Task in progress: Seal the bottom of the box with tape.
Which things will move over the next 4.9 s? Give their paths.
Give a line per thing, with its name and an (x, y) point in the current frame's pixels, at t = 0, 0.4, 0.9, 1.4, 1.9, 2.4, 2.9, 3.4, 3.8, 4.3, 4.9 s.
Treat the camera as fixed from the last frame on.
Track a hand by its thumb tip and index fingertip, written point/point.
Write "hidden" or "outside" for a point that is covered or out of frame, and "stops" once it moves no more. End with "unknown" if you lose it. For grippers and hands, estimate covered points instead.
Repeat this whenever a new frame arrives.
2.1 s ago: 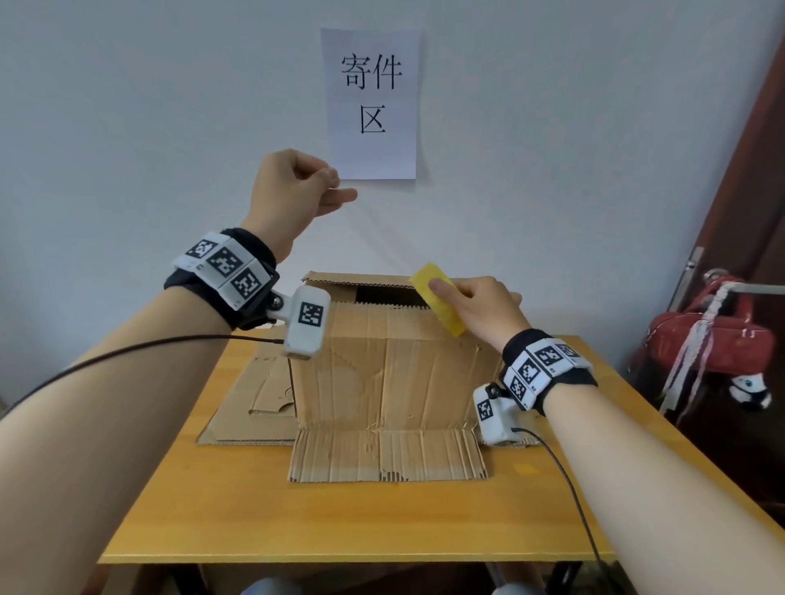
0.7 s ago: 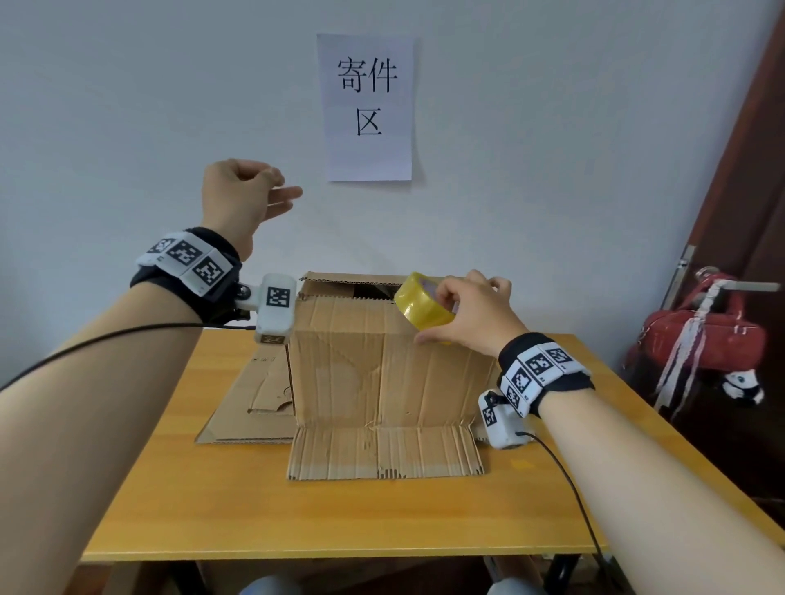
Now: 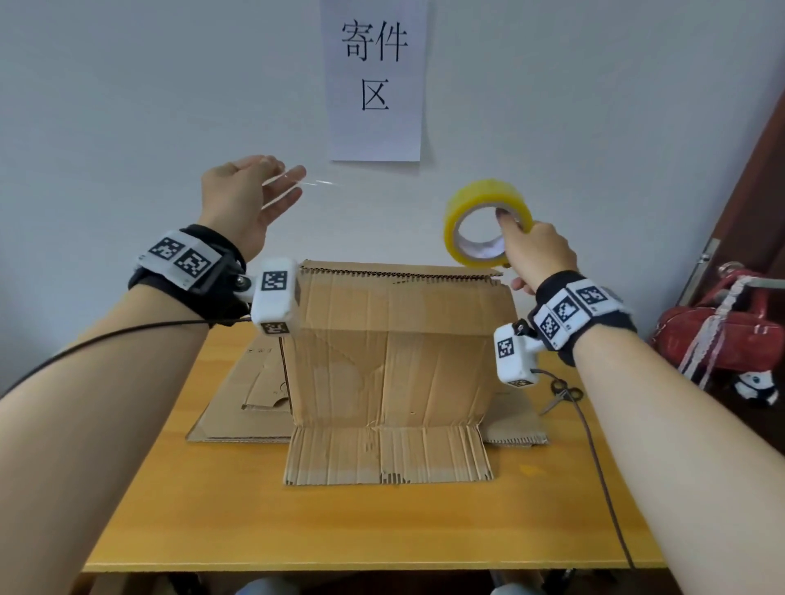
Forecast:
yellow tape roll: (487, 224) (467, 265) (461, 264) (469, 260) (482, 269) (475, 271) (477, 270) (472, 267) (478, 269) (479, 274) (477, 276)
left hand: (272, 169)/(275, 164) (291, 231)/(294, 233) (287, 250)/(290, 253) (294, 249)/(296, 251) (286, 251)/(289, 254) (282, 247)/(283, 249) (272, 239)/(275, 242) (270, 240)/(273, 244) (260, 245)/(263, 247) (259, 266)/(261, 269) (261, 291)/(265, 296)
right hand: (504, 210)/(509, 245) (478, 252)/(493, 260) (488, 260)/(487, 245) (500, 250)/(499, 235) (511, 261)/(509, 244) (507, 262)/(500, 246) (501, 269)/(508, 256) (499, 268)/(500, 272) (507, 264)/(512, 259) (507, 267)/(513, 259) (505, 270)/(511, 261)

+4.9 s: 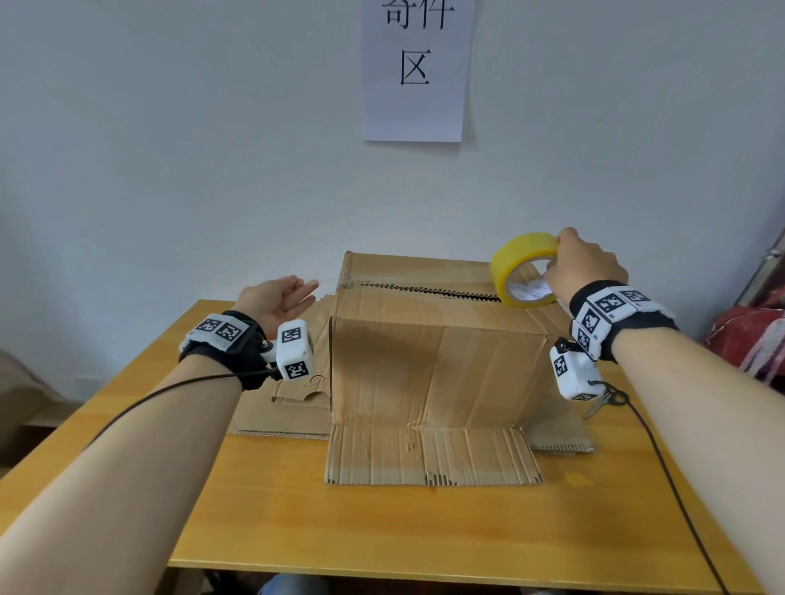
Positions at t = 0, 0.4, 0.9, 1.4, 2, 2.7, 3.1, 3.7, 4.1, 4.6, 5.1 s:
yellow tape roll: (527, 270) (528, 270) (527, 270) (527, 271) (526, 271) (527, 272) (531, 272) (538, 269) (511, 272) (493, 288) (501, 287)
brown cardboard box: (437, 359) (437, 359) (437, 359) (437, 359) (437, 359) (437, 359) (437, 359) (442, 357) (423, 352) (443, 348) (447, 346)
left hand: (295, 281)/(299, 286) (292, 271)/(298, 276) (297, 275)/(301, 279) (328, 284)/(325, 292) (335, 318)/(334, 320) (340, 279)/(347, 307) (318, 274)/(326, 287) (357, 277)/(361, 323) (355, 284)/(347, 277) (440, 302)/(426, 276) (455, 318)/(403, 294)
right hand: (561, 265)/(568, 254) (562, 264)/(569, 254) (563, 264)/(571, 254) (561, 265)/(570, 256) (561, 265)/(569, 255) (564, 268)/(570, 257) (566, 269)/(572, 258) (559, 276)/(558, 276) (521, 295)/(524, 286) (483, 309)/(509, 302) (494, 291)/(514, 305)

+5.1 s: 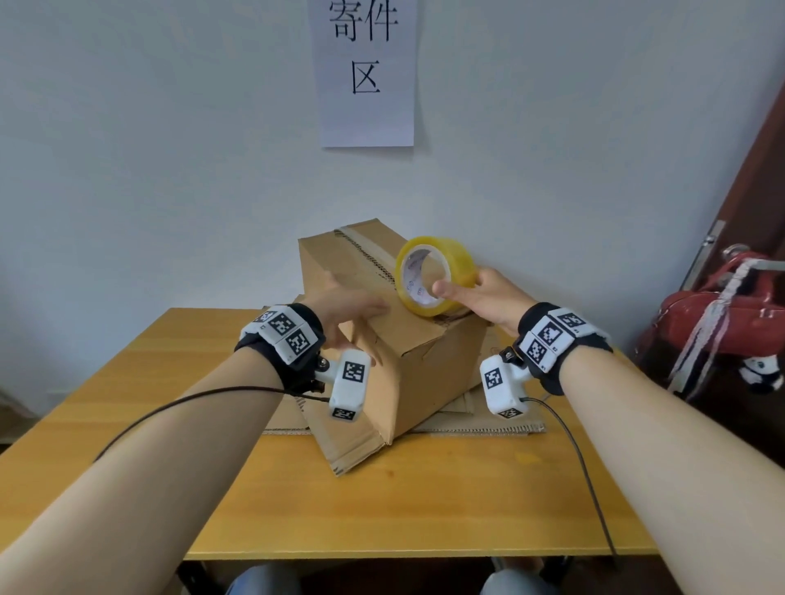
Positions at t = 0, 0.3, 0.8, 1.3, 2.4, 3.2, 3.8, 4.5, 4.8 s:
yellow tape roll: (434, 277) (434, 273) (394, 276) (394, 272) (396, 280) (403, 285) (416, 296) (425, 311) (420, 323)
left hand: (396, 309)/(354, 290) (380, 292)/(354, 287) (363, 334)/(364, 303) (380, 340)/(356, 294) (414, 329)/(372, 314) (417, 328)/(370, 303) (400, 317)/(366, 319) (402, 325)/(377, 302) (394, 324)/(378, 309)
right hand: (424, 280)/(450, 294) (426, 265)/(444, 294) (372, 293)/(382, 292) (382, 285)/(381, 282) (379, 250)/(388, 273) (387, 242)/(394, 267) (389, 245)/(398, 272) (410, 269)/(405, 279) (402, 275)/(409, 293)

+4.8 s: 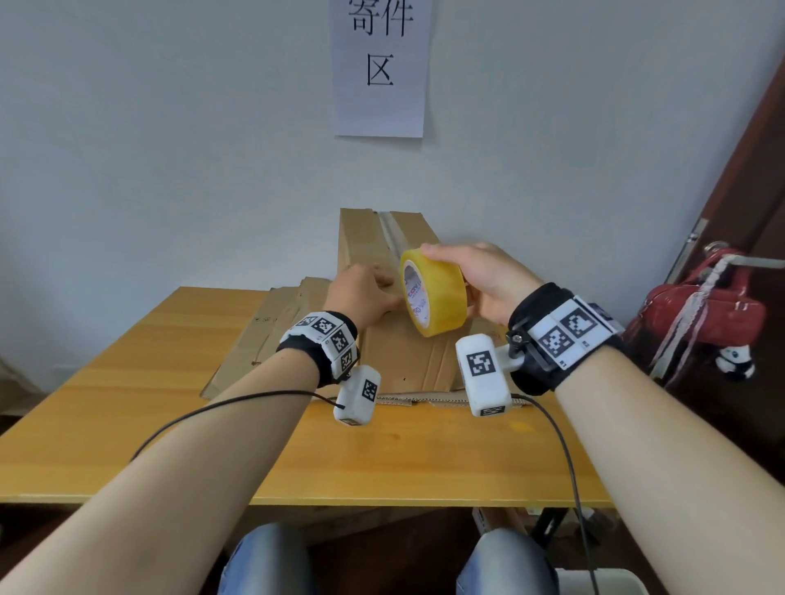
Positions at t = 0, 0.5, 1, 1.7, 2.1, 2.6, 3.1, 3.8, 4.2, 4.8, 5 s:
yellow tape roll: (433, 292) (440, 315) (457, 333) (457, 344) (441, 343) (446, 337) (445, 312) stops
brown cardboard box: (397, 317) (396, 317) (405, 312) (412, 312) (410, 308) (415, 303) (412, 303) (411, 298) stops
left hand: (407, 296)/(391, 284) (405, 295)/(391, 306) (417, 295)/(391, 271) (414, 304)/(399, 262) (391, 299)/(410, 267) (424, 280)/(427, 298) (420, 285)/(423, 280) (411, 286)/(407, 277) (407, 277)/(411, 277) (405, 243)/(397, 252) (398, 237)/(388, 223)
right hand: (420, 247)/(424, 265) (420, 260)/(437, 281) (435, 274)/(450, 297) (444, 289)/(459, 310) (423, 297)/(433, 314) (416, 305)/(433, 329) (439, 264)/(436, 287) (417, 277)/(404, 276) (407, 263)/(412, 272) (411, 272)/(415, 277) (408, 271)/(414, 276)

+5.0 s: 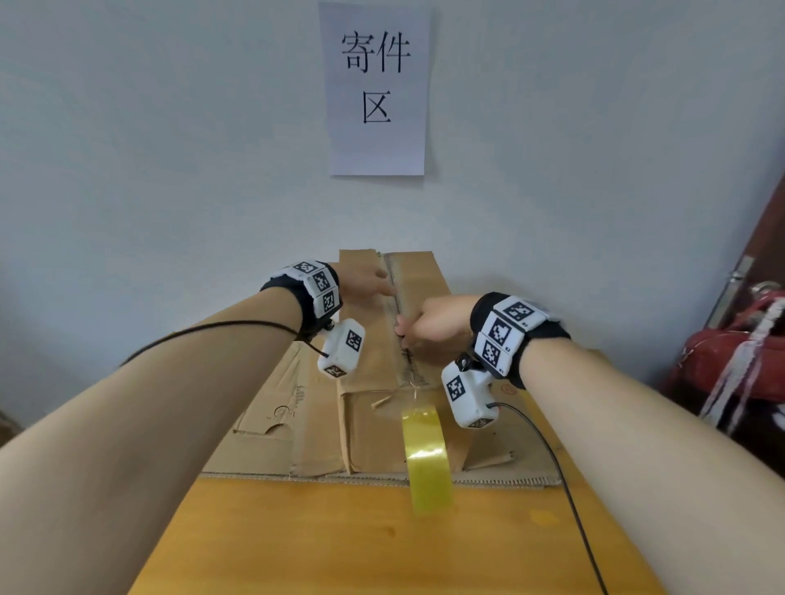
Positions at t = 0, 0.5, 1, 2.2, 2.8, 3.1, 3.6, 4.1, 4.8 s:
yellow tape roll: (426, 461) (426, 461) (426, 461) (426, 461) (426, 461) (426, 461) (426, 461) (426, 461) (441, 445)
left hand: (393, 291)/(383, 273) (363, 271)/(352, 244) (379, 262)/(369, 244) (370, 273)/(364, 227) (371, 310)/(371, 280) (384, 326)/(374, 297) (403, 356)/(394, 334) (428, 375)/(426, 335) (434, 371)/(429, 353)
right hand: (401, 336)/(410, 339) (402, 347)/(398, 331) (397, 344)/(403, 335) (375, 283)/(384, 245) (394, 325)/(404, 312) (393, 356)/(403, 331) (421, 405)/(408, 345) (434, 356)/(457, 352) (420, 369)/(441, 397)

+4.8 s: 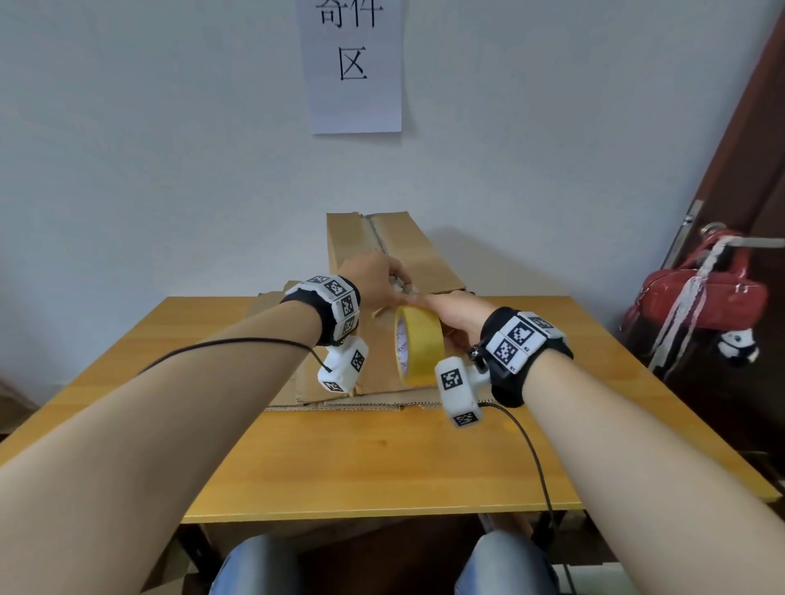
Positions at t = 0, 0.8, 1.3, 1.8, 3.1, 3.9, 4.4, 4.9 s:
brown cardboard box: (388, 303) (390, 302) (405, 297) (413, 295) (390, 300) stops
black-handled scissors: hidden hidden (552, 351) (549, 350) (465, 260) (445, 257) (444, 260) (449, 267)
left hand: (414, 301)/(409, 287) (414, 314)/(412, 287) (414, 318)/(410, 285) (413, 309)/(407, 278) (415, 311)/(410, 287) (417, 289)/(402, 294) (418, 292)/(405, 295) (388, 265)/(391, 261)
right hand: (401, 297)/(420, 322) (438, 301)/(442, 334) (532, 373)/(537, 373) (534, 367)/(538, 374) (440, 265)/(438, 286) (425, 256)/(436, 271) (451, 245)/(446, 254) (459, 245)/(451, 257)

